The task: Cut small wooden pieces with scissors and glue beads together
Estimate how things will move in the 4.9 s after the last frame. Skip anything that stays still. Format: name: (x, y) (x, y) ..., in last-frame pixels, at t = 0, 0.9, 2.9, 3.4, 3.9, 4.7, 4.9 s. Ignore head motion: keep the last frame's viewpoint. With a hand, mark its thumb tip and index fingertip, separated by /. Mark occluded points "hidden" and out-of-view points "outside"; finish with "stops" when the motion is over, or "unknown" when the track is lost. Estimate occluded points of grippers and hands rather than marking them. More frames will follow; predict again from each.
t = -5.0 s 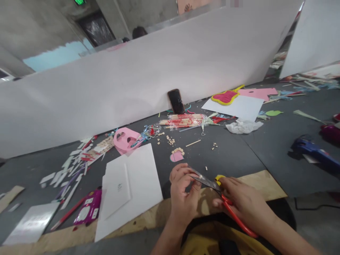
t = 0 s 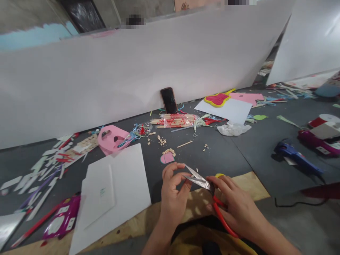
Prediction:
scissors with red and yellow handles: (212, 189) (210, 193) (207, 194) (211, 195) (209, 195) (213, 196) (212, 194)
right hand: (211, 200)/(207, 179) (211, 199)/(203, 179) (208, 208)/(205, 187) (206, 210)/(203, 183) (202, 208)/(204, 179) (206, 200)/(214, 197) (206, 201)/(213, 195)

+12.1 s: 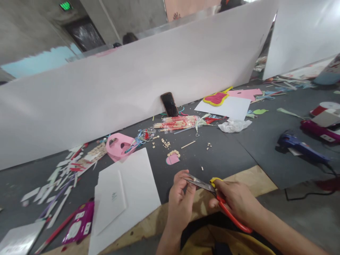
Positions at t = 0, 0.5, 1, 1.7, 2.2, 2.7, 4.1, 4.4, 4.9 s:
scissors with red and yellow handles: (215, 191) (215, 188) (217, 191) (214, 186) (208, 178) (212, 182) (212, 185) (212, 186) (213, 189)
small wooden stick piece: (192, 181) (191, 181) (194, 178) (190, 174) (186, 172) (189, 176) (190, 176) (190, 178) (192, 177)
left hand: (192, 182)/(198, 186) (191, 182)/(196, 182) (193, 181)/(198, 184) (191, 176)/(196, 180) (187, 172)/(192, 175) (190, 175)/(195, 180) (190, 178)/(195, 179) (191, 178)/(197, 181) (193, 177)/(198, 187)
right hand: (209, 195)/(216, 193) (209, 202)/(216, 191) (209, 198)/(217, 194) (208, 189)/(213, 187) (205, 182)/(210, 177) (211, 190)/(212, 183) (207, 189)/(214, 188) (211, 195)/(213, 188) (208, 191)/(214, 192)

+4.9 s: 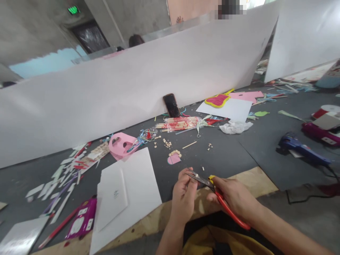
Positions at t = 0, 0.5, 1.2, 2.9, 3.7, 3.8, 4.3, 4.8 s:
scissors with red and yellow handles: (214, 188) (213, 187) (214, 188) (199, 167) (217, 160) (218, 160) (216, 161) (216, 155)
left hand: (194, 176)/(199, 186) (192, 180)/(198, 180) (197, 179)/(198, 175) (186, 174)/(205, 172) (233, 166)/(219, 149) (232, 166)/(220, 151) (221, 159)/(220, 154) (209, 154)/(208, 147)
right hand: (209, 191)/(215, 192) (208, 199)/(214, 191) (206, 188)/(213, 192) (208, 166)/(197, 184) (228, 173)/(223, 171) (231, 175)/(227, 173) (223, 169)/(221, 172) (219, 165)/(220, 164)

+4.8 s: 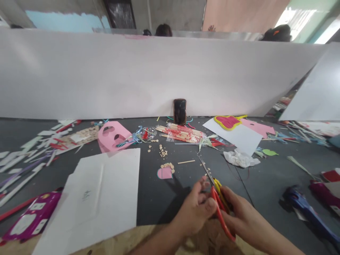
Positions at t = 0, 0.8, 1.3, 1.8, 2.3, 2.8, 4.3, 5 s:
scissors with red and yellow handles: (215, 191) (201, 206) (204, 211) (202, 211) (203, 213) (203, 215) (206, 217) (207, 217)
small wooden stick piece: hidden (181, 187) (185, 195) (185, 194) (186, 196) (187, 195) (189, 197) (189, 197)
left hand: (212, 195)/(210, 179) (185, 190)/(190, 193) (188, 195)/(193, 198) (187, 195)/(191, 194) (187, 195)/(192, 200) (187, 196)/(190, 198) (191, 197)/(193, 204) (191, 198)/(194, 204)
right hand: (217, 207)/(217, 204) (197, 235)/(200, 200) (202, 224)/(205, 205) (199, 228)/(203, 205) (196, 231)/(202, 206) (201, 223)/(202, 209) (201, 223)/(205, 213) (201, 229)/(207, 219)

